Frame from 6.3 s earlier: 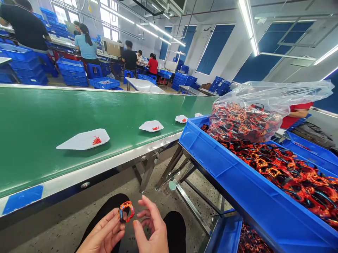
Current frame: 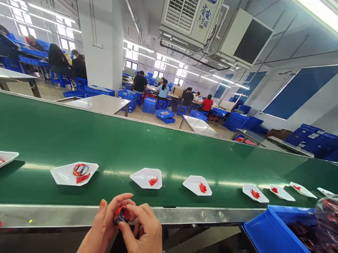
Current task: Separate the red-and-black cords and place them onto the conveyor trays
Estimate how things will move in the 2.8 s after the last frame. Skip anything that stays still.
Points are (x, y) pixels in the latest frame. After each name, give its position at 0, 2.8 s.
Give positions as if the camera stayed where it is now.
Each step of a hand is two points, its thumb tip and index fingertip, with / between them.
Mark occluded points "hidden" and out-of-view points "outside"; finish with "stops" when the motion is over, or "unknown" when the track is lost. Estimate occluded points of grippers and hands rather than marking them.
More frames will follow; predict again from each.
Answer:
red-and-black cord: (122, 215) (219, 192)
left hand: (108, 196)/(130, 197) (304, 220)/(314, 228)
right hand: (122, 226)/(122, 213) outside/(336, 217)

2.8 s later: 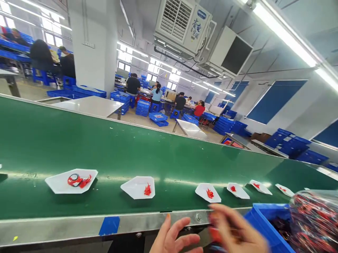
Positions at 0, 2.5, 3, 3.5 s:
red-and-black cord: hidden (184, 206) (194, 210) (203, 201)
red-and-black cord: hidden (167, 224) (184, 223) (201, 222)
left hand: (169, 210)/(188, 219) (162, 215)/(162, 208) unknown
right hand: (215, 213)/(212, 205) (182, 202)/(176, 206) (195, 207)/(185, 209) (201, 197)/(194, 198)

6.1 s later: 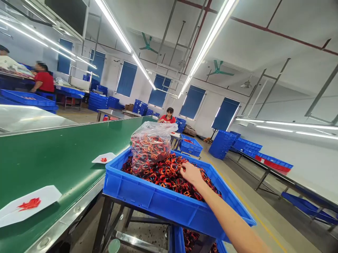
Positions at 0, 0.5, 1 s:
bunch of red-and-black cords: (181, 171) (179, 162) hidden
right hand: (180, 168)/(182, 165) (177, 155)/(173, 158) unknown

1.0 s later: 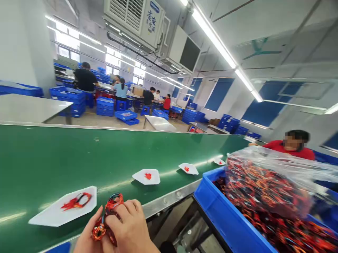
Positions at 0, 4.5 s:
bunch of red-and-black cords: (107, 217) outside
right hand: (103, 238)/(107, 228) (119, 203)/(118, 196)

